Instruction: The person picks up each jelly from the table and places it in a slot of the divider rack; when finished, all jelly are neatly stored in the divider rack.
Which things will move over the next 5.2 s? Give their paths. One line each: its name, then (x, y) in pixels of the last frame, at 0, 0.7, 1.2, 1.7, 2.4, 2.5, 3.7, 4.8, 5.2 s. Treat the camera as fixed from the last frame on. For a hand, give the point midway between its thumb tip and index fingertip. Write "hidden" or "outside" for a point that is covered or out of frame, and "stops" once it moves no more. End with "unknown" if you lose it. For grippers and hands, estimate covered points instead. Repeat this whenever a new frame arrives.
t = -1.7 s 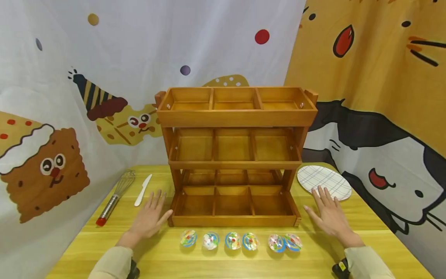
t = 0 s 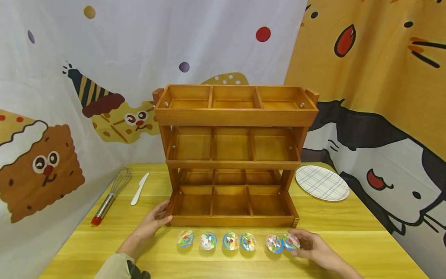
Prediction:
pink jelly cup: (291, 243) (291, 227) (262, 208) (223, 194) (192, 194) (190, 196) stops
right hand: (293, 242) (292, 227) (263, 209) (223, 195) (191, 195) (189, 197) (204, 185) (277, 246) (277, 246)

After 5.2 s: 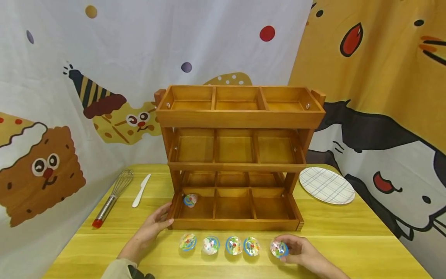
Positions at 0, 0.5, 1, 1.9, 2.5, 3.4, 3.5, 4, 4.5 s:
pink jelly cup: (279, 249) (281, 245) (263, 213) (203, 204) (197, 211) (201, 212) stops
right hand: (281, 251) (283, 246) (265, 214) (203, 205) (197, 214) (215, 203) (225, 205) (258, 241) (253, 249)

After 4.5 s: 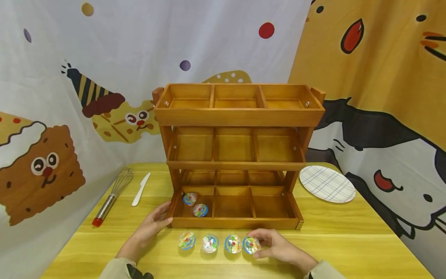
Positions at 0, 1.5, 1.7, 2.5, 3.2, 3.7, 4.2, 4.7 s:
yellow jelly cup: (252, 245) (243, 193) (234, 188) (222, 199) stops
right hand: (252, 248) (244, 194) (234, 189) (222, 201) (229, 197) (236, 228) (233, 247) (234, 247)

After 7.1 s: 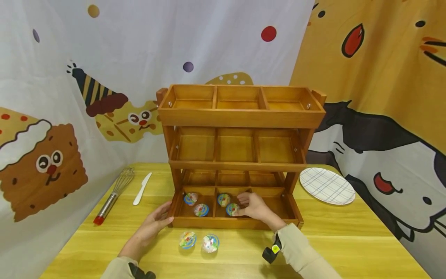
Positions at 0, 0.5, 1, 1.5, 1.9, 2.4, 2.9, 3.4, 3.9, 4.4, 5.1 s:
white jelly cup: (210, 243) (210, 243) (210, 243) (210, 244) (212, 244) (238, 229) (262, 197) stops
right hand: (237, 206) (241, 227) (215, 244) (209, 246) (210, 247) (237, 230) (260, 199) (260, 200) (259, 200) (269, 197) (224, 219)

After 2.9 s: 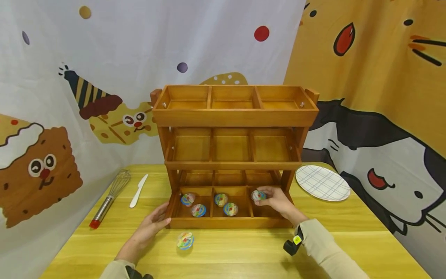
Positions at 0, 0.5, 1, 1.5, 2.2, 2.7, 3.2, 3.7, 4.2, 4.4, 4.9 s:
yellow-green jelly cup: (185, 241) (185, 241) (185, 241) (185, 241) (185, 241) (185, 242) (185, 242) (194, 243) (232, 225) (254, 210) (272, 204)
right hand: (257, 197) (257, 199) (256, 198) (266, 195) (221, 219) (188, 240) (183, 243) (192, 245) (232, 228) (254, 213) (271, 205)

